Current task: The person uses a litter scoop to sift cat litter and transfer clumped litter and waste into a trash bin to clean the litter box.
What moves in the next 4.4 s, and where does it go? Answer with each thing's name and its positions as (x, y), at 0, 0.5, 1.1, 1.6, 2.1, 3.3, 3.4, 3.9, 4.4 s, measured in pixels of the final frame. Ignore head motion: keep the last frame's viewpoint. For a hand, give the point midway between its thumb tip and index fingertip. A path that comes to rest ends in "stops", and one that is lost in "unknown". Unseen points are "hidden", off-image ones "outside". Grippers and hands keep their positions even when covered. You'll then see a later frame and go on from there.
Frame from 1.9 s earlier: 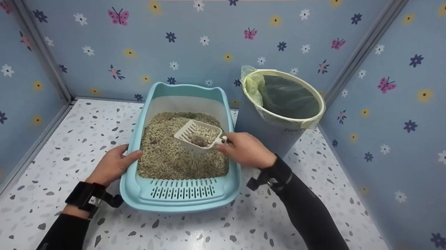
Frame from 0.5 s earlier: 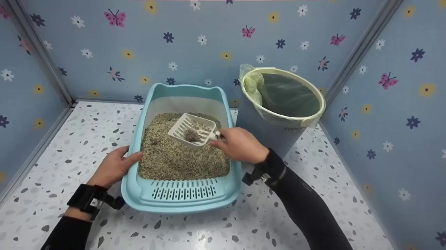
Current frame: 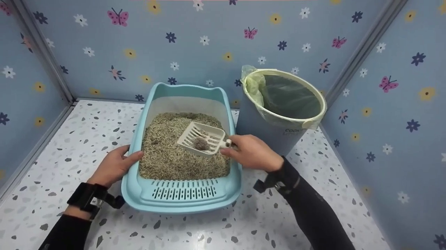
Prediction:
white slotted litter scoop: (203, 139) (203, 142) (196, 138) (213, 116) (261, 81) (273, 77) (272, 78) (272, 79) (267, 76)
gray-brown litter clump: (201, 144) (201, 146) (193, 143) (209, 118) (256, 83) hidden hidden hidden hidden
right hand: (216, 147) (219, 147) (212, 145) (237, 127) (279, 97) (295, 89) (295, 89) (295, 92) (287, 87)

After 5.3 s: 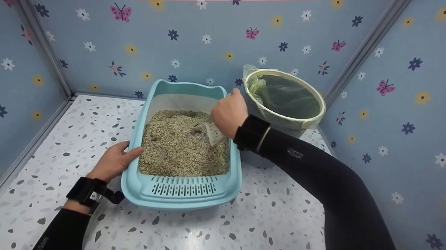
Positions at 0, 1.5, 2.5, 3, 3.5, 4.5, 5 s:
white slotted litter scoop: (214, 132) (215, 136) (207, 130) (202, 129) (196, 130) (182, 135) (181, 136)
gray-brown litter clump: (196, 131) (196, 131) (192, 127) (189, 126) (186, 127) (179, 130) (178, 130)
right hand: (220, 114) (211, 115) (207, 112) (203, 114) (198, 119) (188, 131) (186, 133)

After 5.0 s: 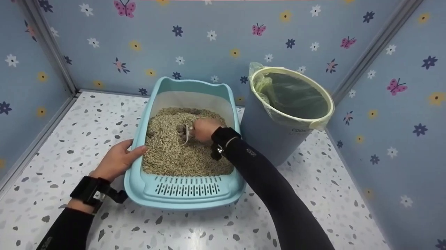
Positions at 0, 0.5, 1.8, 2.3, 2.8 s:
white slotted litter scoop: (185, 134) (187, 135) (180, 126) (181, 119) (191, 115)
gray-brown litter clump: (182, 128) (185, 130) (191, 120) (190, 115) (201, 114)
right hand: (189, 131) (191, 131) (199, 124) (198, 122) (209, 123)

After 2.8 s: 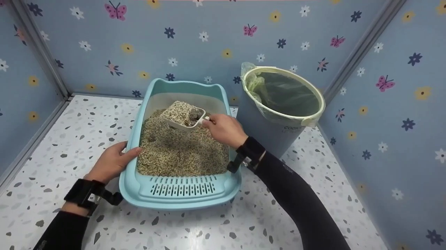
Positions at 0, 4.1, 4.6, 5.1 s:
white slotted litter scoop: (185, 116) (193, 125) (201, 133) (204, 134)
gray-brown litter clump: (194, 115) (198, 123) (206, 130) (209, 131)
right hand: (202, 123) (216, 136) (218, 137) (221, 139)

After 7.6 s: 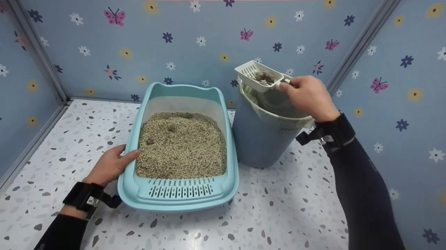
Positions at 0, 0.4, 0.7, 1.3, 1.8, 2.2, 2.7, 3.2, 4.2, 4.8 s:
white slotted litter scoop: (261, 76) (272, 80) (275, 85) (275, 89) (273, 87) (275, 80) (237, 88) (200, 112) (181, 108) (178, 110)
gray-brown litter clump: (264, 77) (278, 81) (280, 84) hidden hidden hidden hidden hidden hidden hidden
right hand: (280, 89) (288, 91) (287, 93) (289, 94) (290, 85) (295, 82) (259, 91) (216, 106) (187, 105) (182, 106)

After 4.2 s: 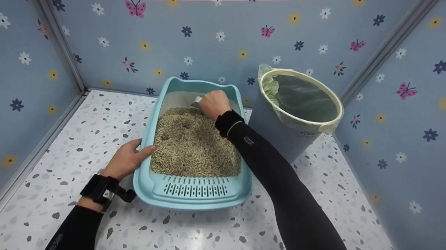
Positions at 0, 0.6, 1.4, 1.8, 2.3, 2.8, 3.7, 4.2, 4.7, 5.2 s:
white slotted litter scoop: (198, 105) (194, 106) (183, 102) (177, 110) (181, 118) (205, 115) (206, 127) (204, 125) (202, 125) (195, 127)
right hand: (204, 102) (199, 102) (193, 98) (191, 106) (196, 112) (213, 106) (200, 117) (211, 104) (215, 106) (204, 111)

